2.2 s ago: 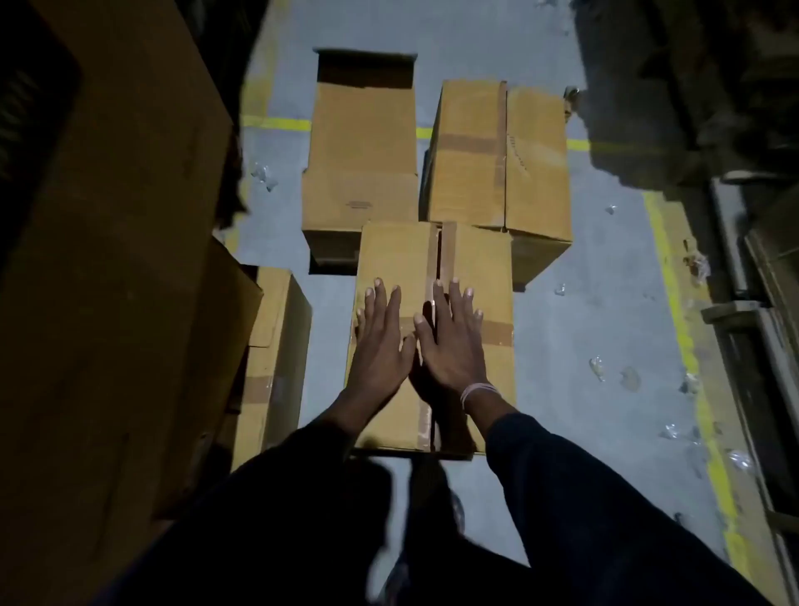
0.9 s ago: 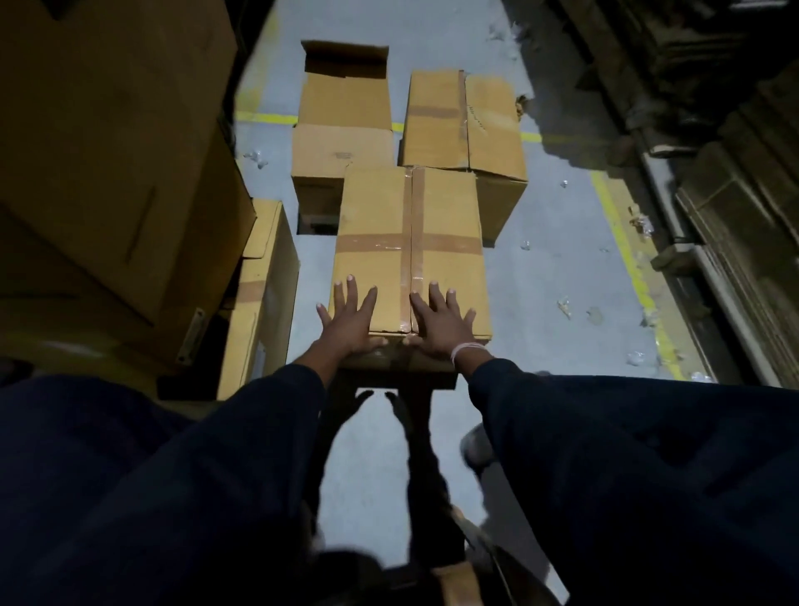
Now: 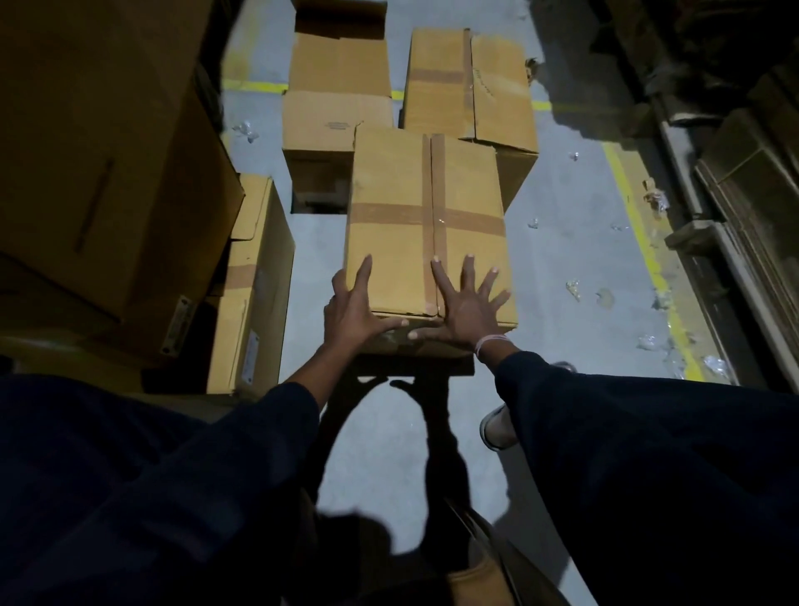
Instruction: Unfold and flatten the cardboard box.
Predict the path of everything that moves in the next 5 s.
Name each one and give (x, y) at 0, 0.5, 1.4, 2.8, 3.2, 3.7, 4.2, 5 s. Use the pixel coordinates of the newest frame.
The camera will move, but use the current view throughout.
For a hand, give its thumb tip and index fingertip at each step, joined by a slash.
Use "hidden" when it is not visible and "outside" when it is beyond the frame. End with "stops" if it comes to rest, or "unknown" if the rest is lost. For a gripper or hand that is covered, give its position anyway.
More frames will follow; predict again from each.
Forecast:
taped cardboard box with white label: (428, 237) (453, 240) (468, 226) (498, 258) (494, 260) (418, 268) (401, 278) (396, 275)
left hand: (405, 321)/(366, 255) (406, 276)/(415, 251) (415, 266)/(385, 285) (475, 302)/(462, 270) (427, 290)/(391, 290) (372, 289)/(322, 292) (380, 382)/(337, 298) (390, 310)/(344, 267)
right hand: (409, 336)/(437, 258) (432, 281)/(453, 242) (473, 263)/(514, 225) (509, 253)/(547, 231) (517, 260)/(561, 232) (465, 270)/(497, 233) (437, 334)/(459, 296) (401, 293)/(418, 259)

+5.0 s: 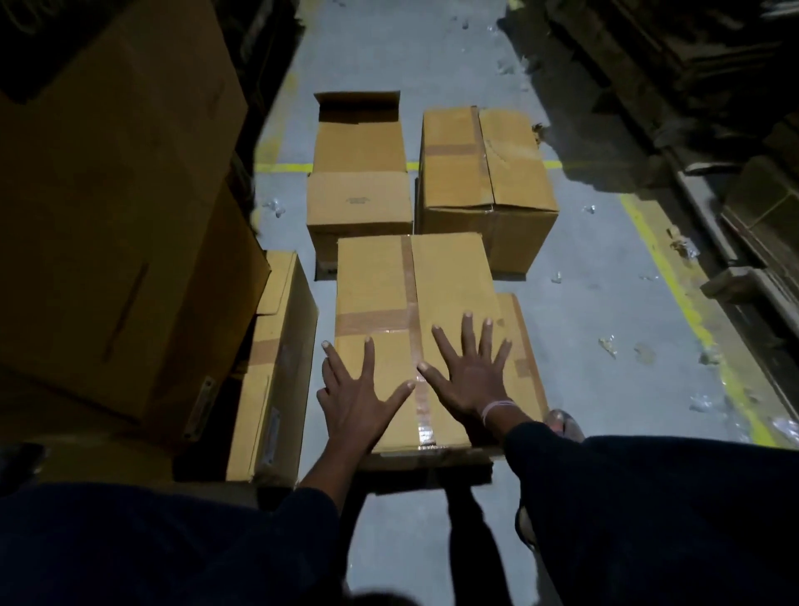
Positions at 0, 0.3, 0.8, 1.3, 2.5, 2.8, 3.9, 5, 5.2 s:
strip of clear tape: hidden hidden hidden hidden (411, 262) (412, 253) (469, 228) (432, 259) (424, 260)
left hand: (414, 381)/(366, 338) (424, 370)/(376, 325) (419, 327)/(380, 283) (416, 319)/(380, 275) (422, 326)/(400, 283) (425, 331)/(413, 290) (425, 329)/(412, 288) (422, 267)/(423, 269) (410, 257)/(412, 257)
right hand: (424, 362)/(440, 325) (406, 300)/(415, 271) (396, 279)/(420, 242) (402, 279)/(411, 228) (415, 263)/(414, 261) (411, 251)/(413, 250) (483, 228)/(483, 231) (442, 249)/(447, 248) (441, 263)/(438, 259)

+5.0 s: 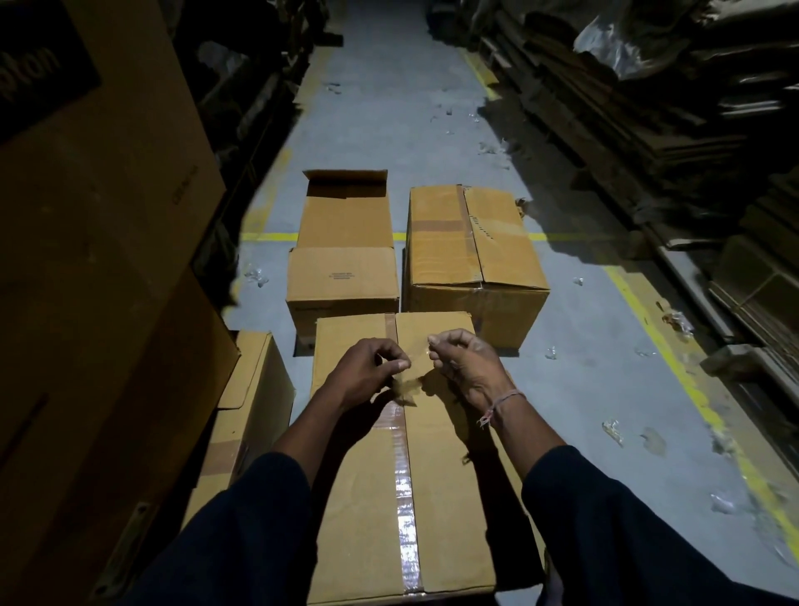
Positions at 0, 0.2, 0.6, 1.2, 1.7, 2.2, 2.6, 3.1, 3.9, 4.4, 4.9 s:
taped cardboard box with white label: (399, 440) (399, 440) (399, 440) (399, 440) (399, 440) (399, 440) (403, 447) (411, 447) (417, 493) (451, 497) (486, 530)
strip of clear tape: (418, 352) (410, 353) (394, 368) (410, 360) (552, 324) hidden hidden hidden hidden hidden hidden
left hand: (408, 361)/(408, 364) (395, 349)/(396, 350) (383, 349)/(386, 344) (397, 353)/(398, 347) (430, 412)/(421, 376) (413, 408)/(420, 379) (402, 420)/(383, 380) (423, 459)/(377, 392) (369, 585)/(341, 487) (356, 570)/(344, 490) (455, 503)/(436, 428)
right hand: (429, 342)/(435, 340) (429, 358)/(425, 353) (412, 383)/(409, 369) (431, 356)/(427, 350) (560, 324)/(558, 313) (465, 366)/(474, 349) (395, 403)/(443, 368) (422, 374)/(443, 368) (517, 505)/(519, 493) (586, 536)/(594, 457) (408, 565)/(421, 486)

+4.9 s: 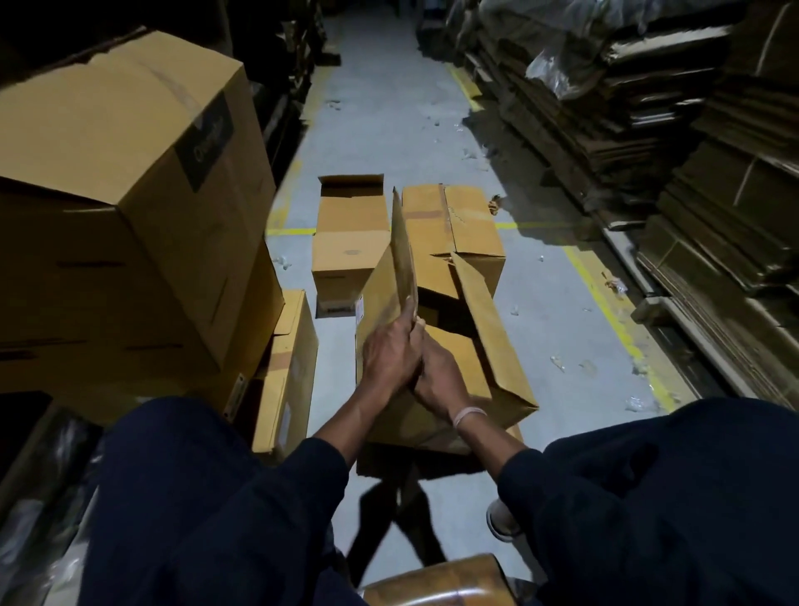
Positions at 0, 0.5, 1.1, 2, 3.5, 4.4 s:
taped cardboard box with white label: (437, 344) (439, 338) (419, 320) (418, 332) (423, 339) (441, 332)
left hand: (418, 318)/(410, 290) (409, 325)/(421, 349) (405, 298)/(410, 332) (421, 343)/(421, 368) (433, 344)/(437, 366) (461, 384)/(454, 352)
right hand: (399, 361)/(405, 328) (407, 364)/(410, 331) (411, 356)/(431, 310) (435, 345)/(447, 289) (430, 382)/(442, 344) (499, 355)/(494, 369)

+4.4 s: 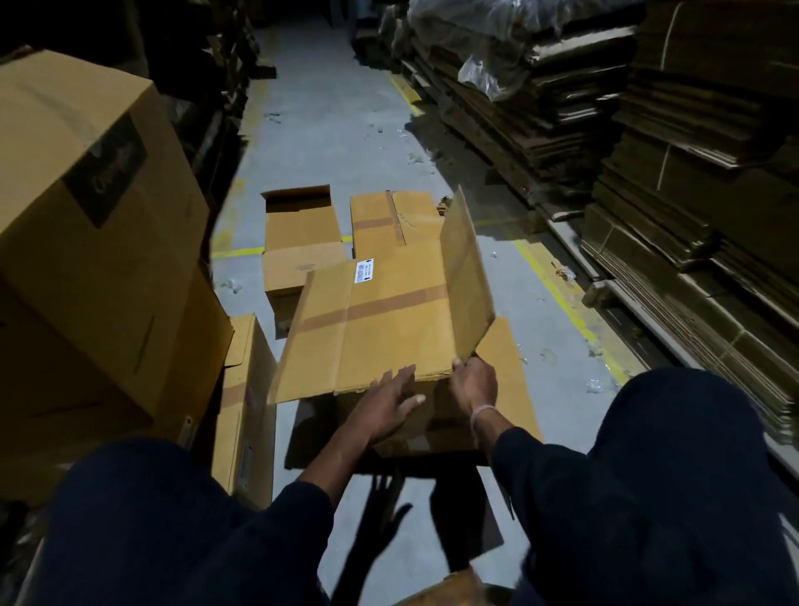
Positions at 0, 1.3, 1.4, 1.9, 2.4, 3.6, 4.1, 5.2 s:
taped cardboard box with white label: (399, 344) (457, 327) (458, 325) (456, 321) (456, 321) (450, 324) (436, 356) (420, 374)
left hand: (423, 396)/(414, 363) (419, 392)/(430, 350) (422, 389)/(432, 347) (408, 362)/(402, 331) (391, 375)/(383, 343) (399, 341)/(396, 343) (388, 379)/(380, 379) (391, 427)/(394, 393)
right hand: (458, 361)/(455, 375) (441, 378)/(453, 331) (442, 376)/(453, 330) (413, 360)/(432, 319) (388, 330)/(409, 304) (394, 320)/(402, 299) (391, 370)/(397, 346) (418, 438)/(427, 407)

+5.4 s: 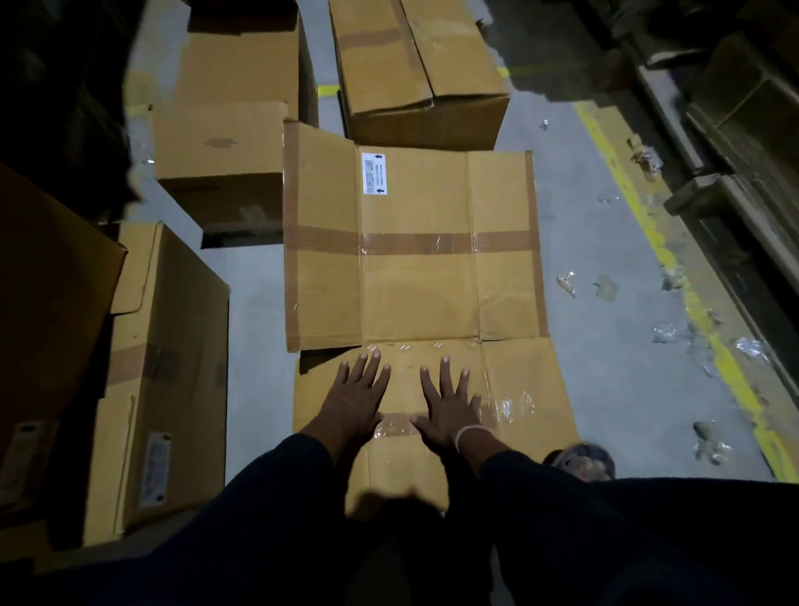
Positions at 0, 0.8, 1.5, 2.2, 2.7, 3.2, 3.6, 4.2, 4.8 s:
taped cardboard box with white label: (422, 327) (418, 328) (423, 343) (431, 343) (440, 347) (440, 346) (479, 338) (551, 258) hidden
left hand: (381, 411)/(385, 362) (395, 432)/(396, 380) (401, 487)/(408, 425) (413, 502)/(428, 432) (446, 550)/(458, 443) (434, 488)/(457, 412) (474, 499)/(470, 515) (492, 274)/(432, 187) unknown
right hand: (412, 418)/(425, 371) (412, 429)/(417, 374) (423, 490)/(462, 445) (467, 485)/(458, 489) (476, 478)/(464, 487) (461, 429)/(458, 419) (501, 393)/(505, 374) (667, 351)/(587, 273) unknown

